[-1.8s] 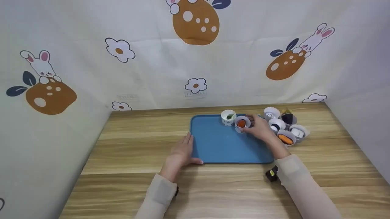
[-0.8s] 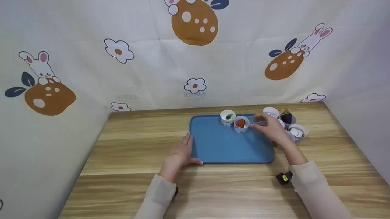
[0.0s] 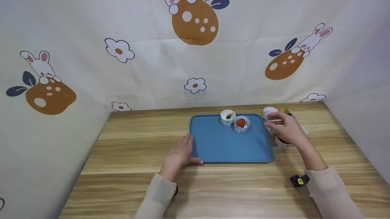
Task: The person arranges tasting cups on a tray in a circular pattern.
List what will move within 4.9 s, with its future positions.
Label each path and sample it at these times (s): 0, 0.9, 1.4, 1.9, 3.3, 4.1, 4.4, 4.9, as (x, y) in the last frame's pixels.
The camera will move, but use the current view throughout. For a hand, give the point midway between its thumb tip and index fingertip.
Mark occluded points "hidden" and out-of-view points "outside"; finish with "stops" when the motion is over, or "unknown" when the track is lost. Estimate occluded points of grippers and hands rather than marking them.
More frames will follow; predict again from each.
paper cup with white sushi piece: (297, 132) (297, 132) (297, 132) (297, 132) (297, 132) (300, 132) (302, 132) (305, 131)
right hand: (265, 121) (292, 117) (299, 122) (296, 128) (294, 133) (297, 133) (299, 132) (302, 131)

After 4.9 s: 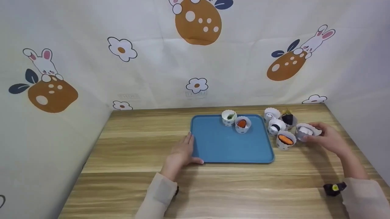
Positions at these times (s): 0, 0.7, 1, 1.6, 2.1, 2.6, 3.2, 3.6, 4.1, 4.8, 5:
paper cup with white sushi piece: (307, 132) (304, 128) (300, 126) (291, 126) (282, 126) (275, 126) (268, 127) (263, 128) (259, 130) (253, 133) (251, 134)
right hand: (303, 133) (300, 129) (297, 127) (287, 127) (279, 127) (272, 127) (265, 128) (261, 129) (255, 131) (249, 134) (248, 135)

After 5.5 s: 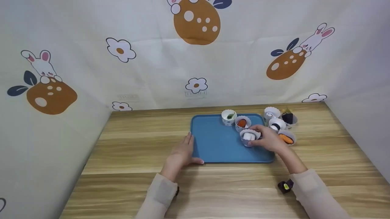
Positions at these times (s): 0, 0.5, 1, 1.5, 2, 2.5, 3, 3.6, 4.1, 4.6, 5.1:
right hand: (246, 138) (246, 138) (246, 138) (249, 135) (256, 132) (266, 130) (274, 129) (281, 129) (282, 132) (282, 134) (280, 137)

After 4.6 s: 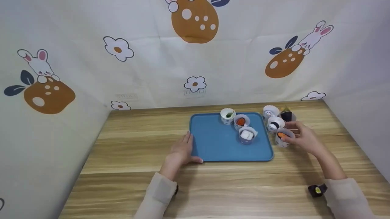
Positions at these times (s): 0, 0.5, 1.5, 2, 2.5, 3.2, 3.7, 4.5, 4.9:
paper cup with orange-topped sushi: (284, 138) (284, 137) (285, 138) (285, 137) (282, 138) (274, 141) (266, 143) (257, 149) (254, 149)
right hand: (280, 133) (279, 136) (280, 138) (281, 137) (277, 138) (270, 142) (262, 144) (253, 150) (252, 151)

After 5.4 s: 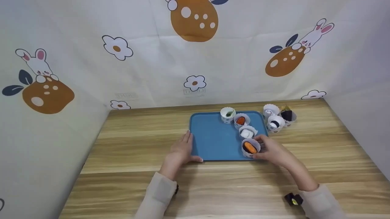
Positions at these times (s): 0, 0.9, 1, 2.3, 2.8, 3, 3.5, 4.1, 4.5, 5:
right hand: (250, 150) (254, 146) (256, 144) (279, 124) (287, 118) (288, 116) (290, 113) (287, 118) stops

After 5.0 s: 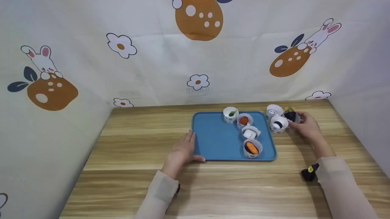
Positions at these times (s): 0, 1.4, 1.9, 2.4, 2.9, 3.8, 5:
paper cup with black seaweed hand roll: (291, 117) (298, 117) (296, 116) (289, 115) (279, 116) (265, 120) (245, 126)
right hand: (290, 120) (299, 116) (295, 117) (287, 117) (279, 118) (263, 121) (244, 127)

